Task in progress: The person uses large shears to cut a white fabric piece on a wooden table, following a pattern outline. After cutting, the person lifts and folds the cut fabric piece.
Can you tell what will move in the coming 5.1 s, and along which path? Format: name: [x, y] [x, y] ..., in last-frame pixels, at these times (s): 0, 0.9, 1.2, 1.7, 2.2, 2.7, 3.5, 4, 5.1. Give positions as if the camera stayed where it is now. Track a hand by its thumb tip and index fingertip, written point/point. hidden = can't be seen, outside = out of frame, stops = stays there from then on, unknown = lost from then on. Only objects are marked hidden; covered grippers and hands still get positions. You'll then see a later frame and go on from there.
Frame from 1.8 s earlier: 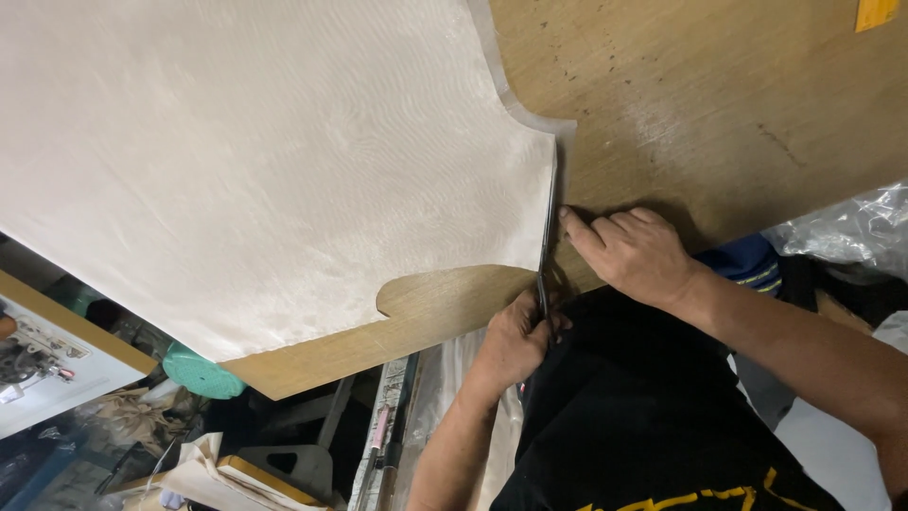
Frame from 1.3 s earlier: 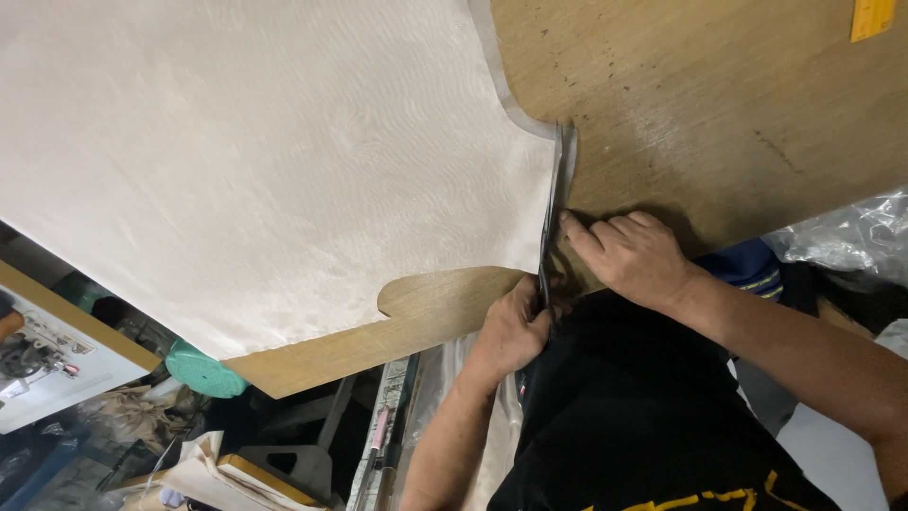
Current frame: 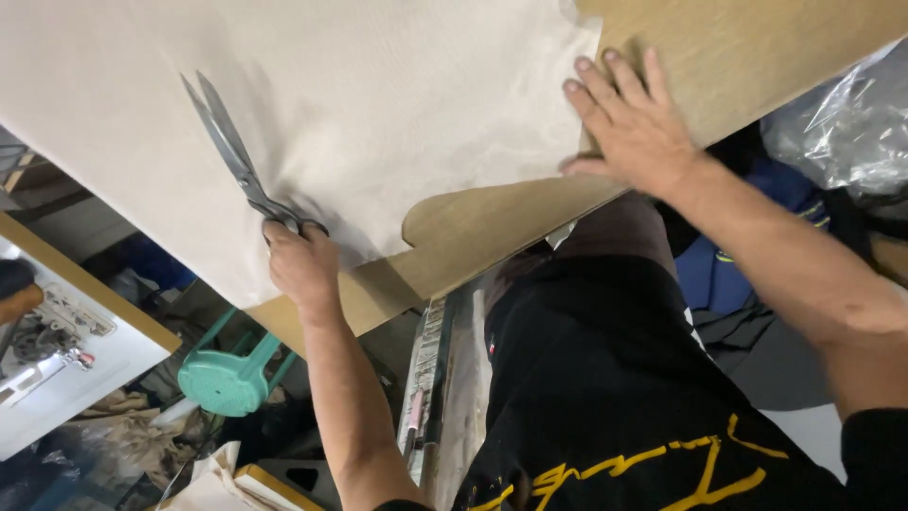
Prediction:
large metal shears: [248, 179] [565, 260] [593, 244] [627, 196] [636, 174] [638, 171] [626, 180] [605, 187] [550, 169]
white fabric garment piece: [312, 99] [419, 214] stops
left hand: [301, 231]/[287, 232] [599, 319]/[585, 321] [647, 291]/[624, 299] [693, 236]/[681, 248] [704, 213]/[705, 196] [709, 209]/[697, 185] [695, 219]/[691, 204] [662, 228]/[661, 227] [582, 231]/[577, 238]
right hand: [554, 175]/[560, 82] [554, 86]/[520, 48] [560, 110]/[515, 73] [584, 102]/[544, 69] [583, 98]/[545, 76] [581, 100]/[544, 76] [599, 138]/[570, 124] [592, 133]/[565, 122] [585, 126]/[568, 115]

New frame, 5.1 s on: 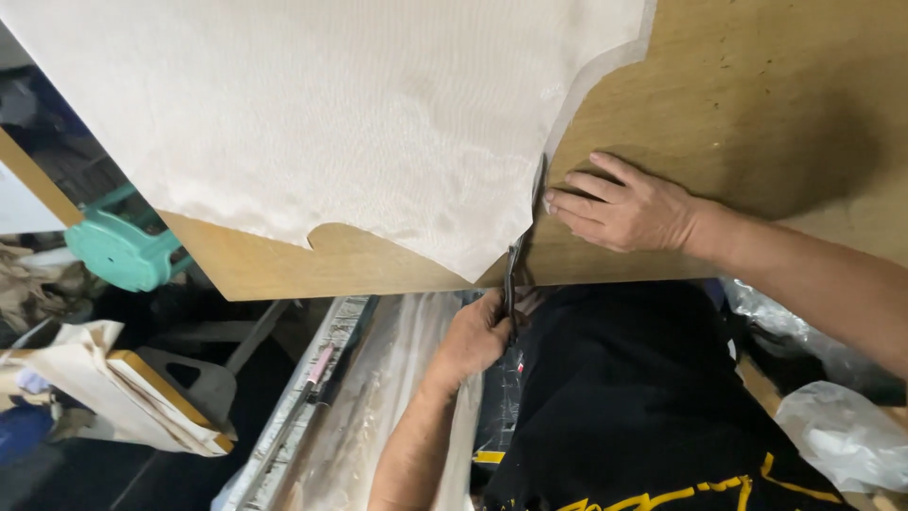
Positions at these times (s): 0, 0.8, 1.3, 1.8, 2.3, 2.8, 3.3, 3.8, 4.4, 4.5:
large metal shears: [521, 241] [524, 220] [516, 213] [517, 195] [520, 180] [516, 160] [510, 138] [499, 124] [502, 95] [502, 94]
left hand: [523, 315]/[517, 313] [516, 294]/[517, 289] [512, 282]/[516, 269] [515, 265]/[523, 253] [513, 253]/[516, 247] [481, 234]/[501, 229] [472, 211]/[481, 212] [449, 187]/[466, 182] [437, 146]/[457, 149] [439, 148]/[455, 153]
right hand: [567, 225]/[557, 206] [568, 225]/[559, 207] [569, 224]/[557, 207] [571, 218]/[559, 205] [574, 186]/[569, 157] [579, 84]/[636, 14] [573, 84]/[634, 9] [584, 83]/[639, 7] [648, 56]/[633, 7] [649, 62]/[627, 11]

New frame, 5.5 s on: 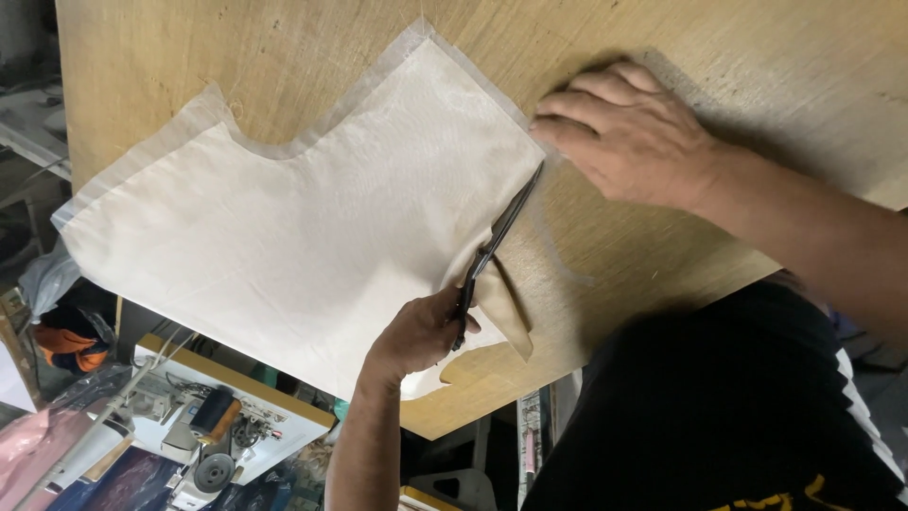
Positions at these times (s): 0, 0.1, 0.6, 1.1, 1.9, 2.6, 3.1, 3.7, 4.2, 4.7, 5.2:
large metal shears: [484, 253] [484, 251] [483, 244] [544, 288] [412, 341] [605, 336] [614, 306] [616, 295] [618, 289] [608, 281] [598, 275]
curved sheer fabric strip: [550, 244] [550, 244] [550, 244] [550, 244] [682, 360] hidden hidden hidden hidden hidden hidden
narrow sheer fabric strip: hidden hidden hidden hidden hidden [552, 188] [560, 207] [564, 203] [564, 196] [562, 191] [543, 200]
left hand: [454, 323]/[479, 306] [452, 320]/[477, 308] [447, 310]/[469, 302] [494, 366]/[513, 344] [451, 380]/[439, 377] [650, 400]/[631, 399] [660, 370]/[648, 360] [660, 356]/[662, 343] [665, 354]/[670, 332] [660, 341]/[666, 325] [647, 334]/[655, 329]
right hand: [561, 151]/[532, 121] [561, 149]/[531, 121] [566, 154]/[547, 93] [658, 163]/[645, 127] [694, 336]/[683, 314] [607, 201]/[585, 179] [593, 246]/[590, 239] [590, 242]/[591, 242] [594, 239]/[597, 242] [591, 241]/[598, 243] [567, 226]/[561, 218]

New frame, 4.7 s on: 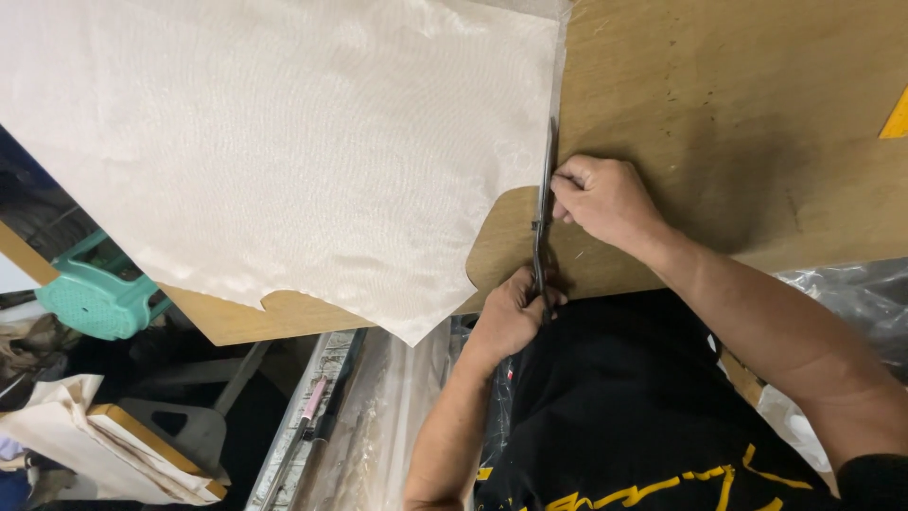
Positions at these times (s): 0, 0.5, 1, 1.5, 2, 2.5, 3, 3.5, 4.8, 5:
large metal shears: [541, 227] [540, 215] [541, 199] [542, 180] [544, 167] [545, 159] [548, 153] [549, 152] [279, 190] [179, 167]
narrow sheer fabric strip: [556, 121] [556, 106] [556, 93] [557, 92] [559, 85] [561, 78] [566, 51] [566, 52] [623, 192] [559, 261]
left hand: [560, 295]/[563, 287] [557, 283]/[560, 284] [558, 270]/[560, 271] [562, 251]/[560, 252] [568, 236]/[569, 243] [569, 229]/[568, 234] [575, 221]/[567, 227] [577, 220]/[573, 225] [336, 256]/[326, 241] [248, 233]/[230, 225]
right hand: [550, 182]/[549, 190] [559, 146]/[558, 135] [554, 141]/[552, 130] [555, 137]/[553, 131] [557, 135]/[554, 131] [563, 124]/[557, 115] [566, 70]/[562, 55] [566, 75]/[562, 58] [608, 245]/[611, 226] [597, 292]/[611, 279]

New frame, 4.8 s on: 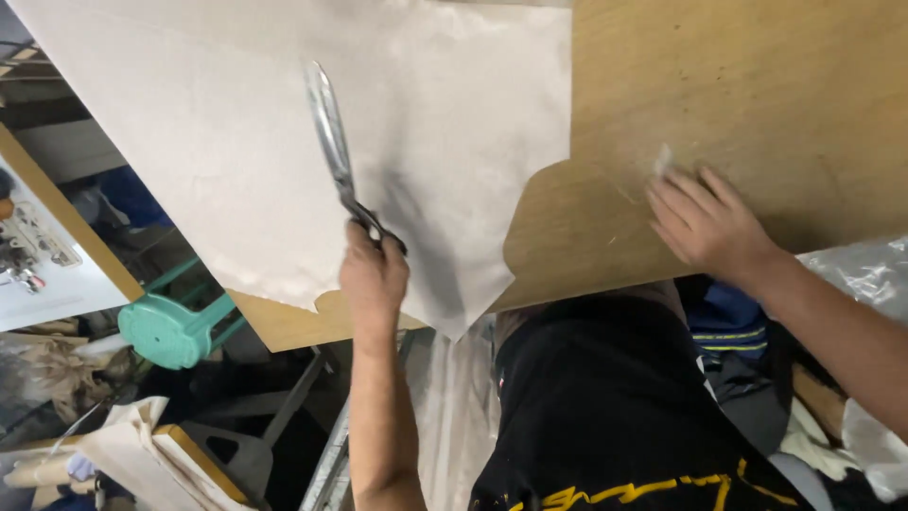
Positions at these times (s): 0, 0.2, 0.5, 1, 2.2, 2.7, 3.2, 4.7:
large metal shears: [345, 185] [263, 171] [206, 137] outside [528, 355] [586, 316] [592, 307] [576, 290]
white fabric garment piece: [340, 135] [340, 135] [340, 135] [377, 107] [384, 207] stops
narrow sheer fabric strip: [663, 160] [604, 236] [535, 325] hidden hidden hidden hidden hidden
left hand: [392, 244]/[383, 231] [315, 229]/[301, 223] [267, 185]/[252, 190] [297, 89]/[267, 81] [549, 408]/[528, 402] [611, 378]/[605, 377] [616, 372]/[623, 347] [610, 344]/[613, 327]
right hand: [653, 217]/[654, 198] [645, 271]/[659, 256] [536, 160]/[530, 109] [521, 289]/[534, 245] [647, 328]/[624, 307] [573, 259]/[565, 246] [565, 251]/[570, 256] [563, 260]/[561, 259]

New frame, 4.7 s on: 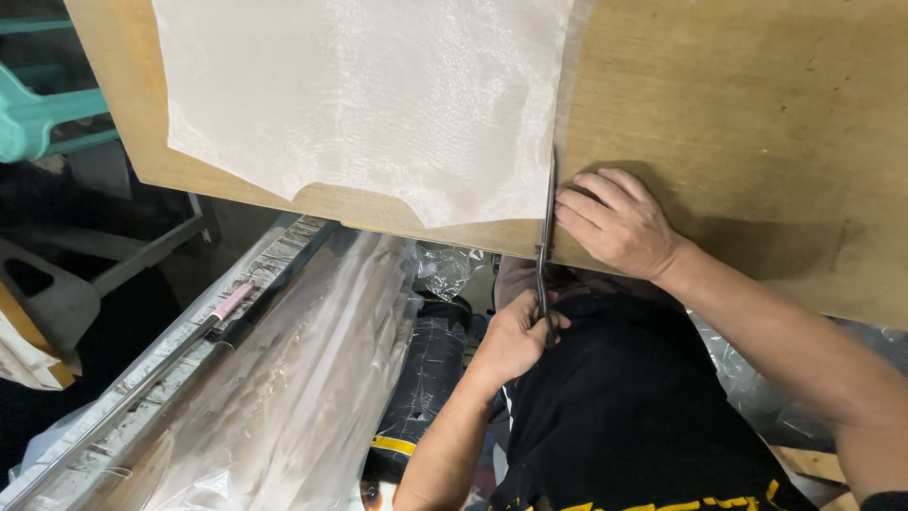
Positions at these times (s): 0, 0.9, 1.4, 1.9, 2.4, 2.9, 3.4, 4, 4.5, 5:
large metal shears: [543, 250] [545, 223] [545, 210] [546, 191] [546, 174] [541, 160] [533, 145] [520, 132] [507, 103] [500, 98]
left hand: [555, 318]/[561, 302] [559, 291]/[563, 277] [560, 277]/[564, 263] [559, 261]/[564, 251] [558, 248]/[564, 238] [544, 234]/[549, 229] [531, 224]/[537, 218] [514, 211]/[522, 210] [496, 184]/[500, 191] [484, 173]/[488, 173]
right hand: [557, 209]/[555, 208] [555, 177]/[559, 162] [557, 172]/[561, 160] [558, 170]/[561, 158] [559, 165]/[562, 154] [560, 160]/[564, 151] [564, 159]/[570, 150] [558, 53]/outside [556, 48]/outside [569, 26]/outside

